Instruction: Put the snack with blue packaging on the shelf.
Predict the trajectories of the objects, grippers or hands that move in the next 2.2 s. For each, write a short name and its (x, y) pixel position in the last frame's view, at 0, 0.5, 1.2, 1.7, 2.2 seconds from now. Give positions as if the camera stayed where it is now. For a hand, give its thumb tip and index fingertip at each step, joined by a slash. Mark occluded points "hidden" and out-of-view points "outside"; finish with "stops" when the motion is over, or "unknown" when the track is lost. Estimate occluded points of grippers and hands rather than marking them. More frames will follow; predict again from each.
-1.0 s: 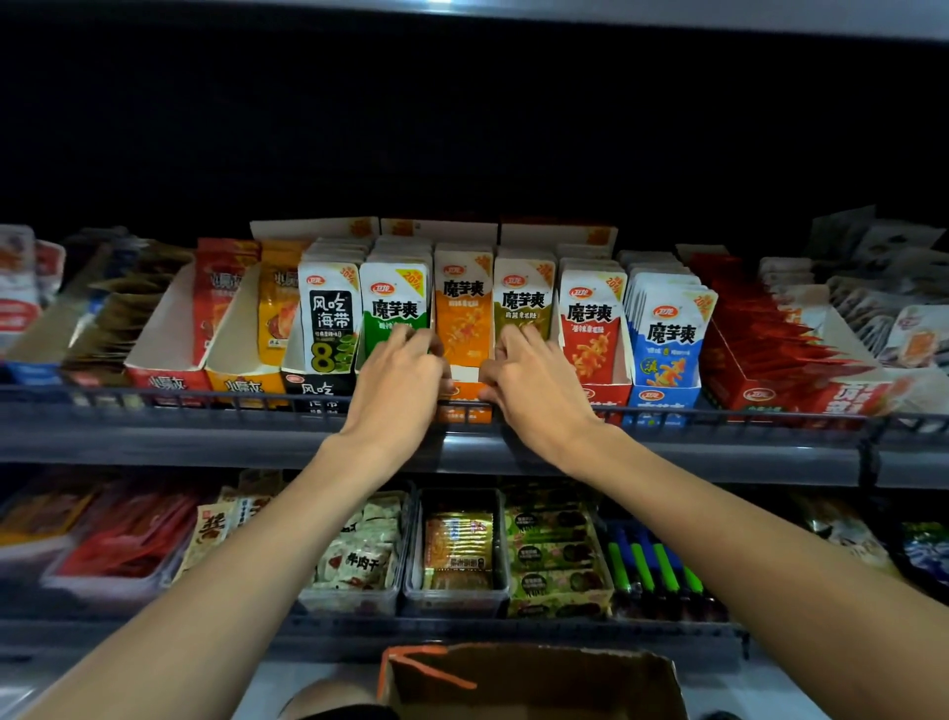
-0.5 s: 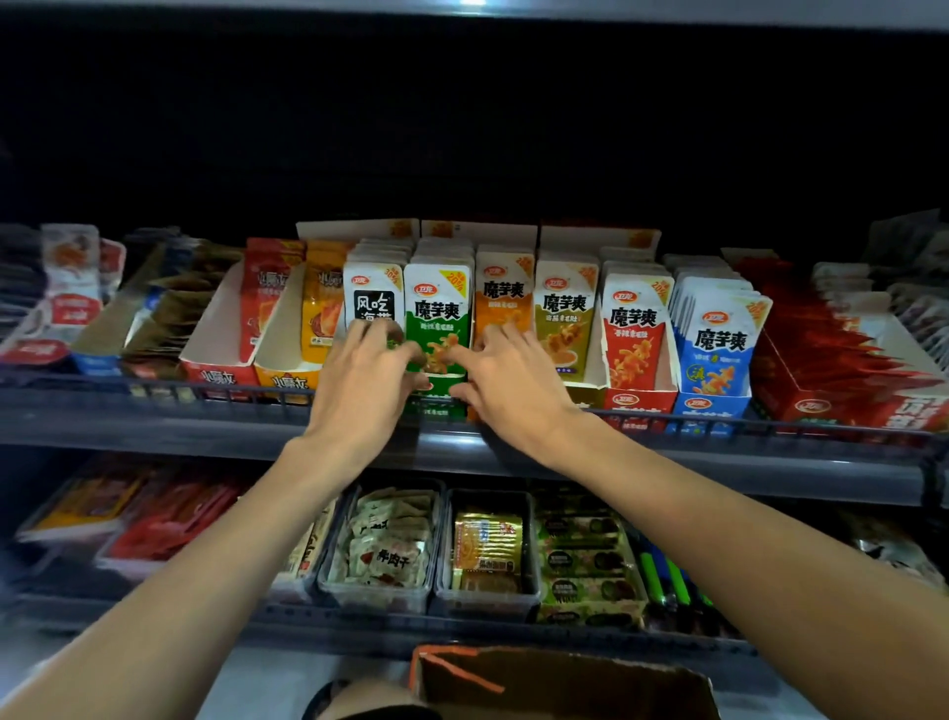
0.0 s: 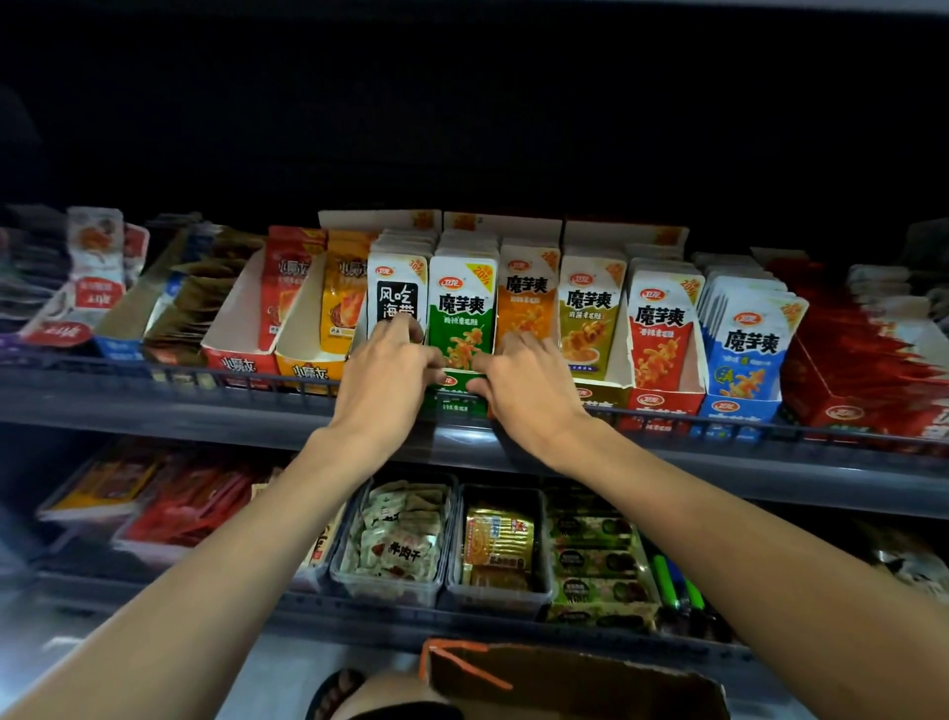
black and white kelp snack box: (396, 303) (389, 318) (391, 315) (414, 317) (414, 317)
left hand: (440, 365)/(436, 359) (376, 368)/(368, 352) (372, 370)/(382, 353) (527, 354)/(518, 320) (687, 244)/(650, 211)
right hand: (468, 374)/(476, 357) (401, 369)/(402, 334) (413, 371)/(411, 344) (635, 352)/(635, 370) (896, 292)/(888, 309)

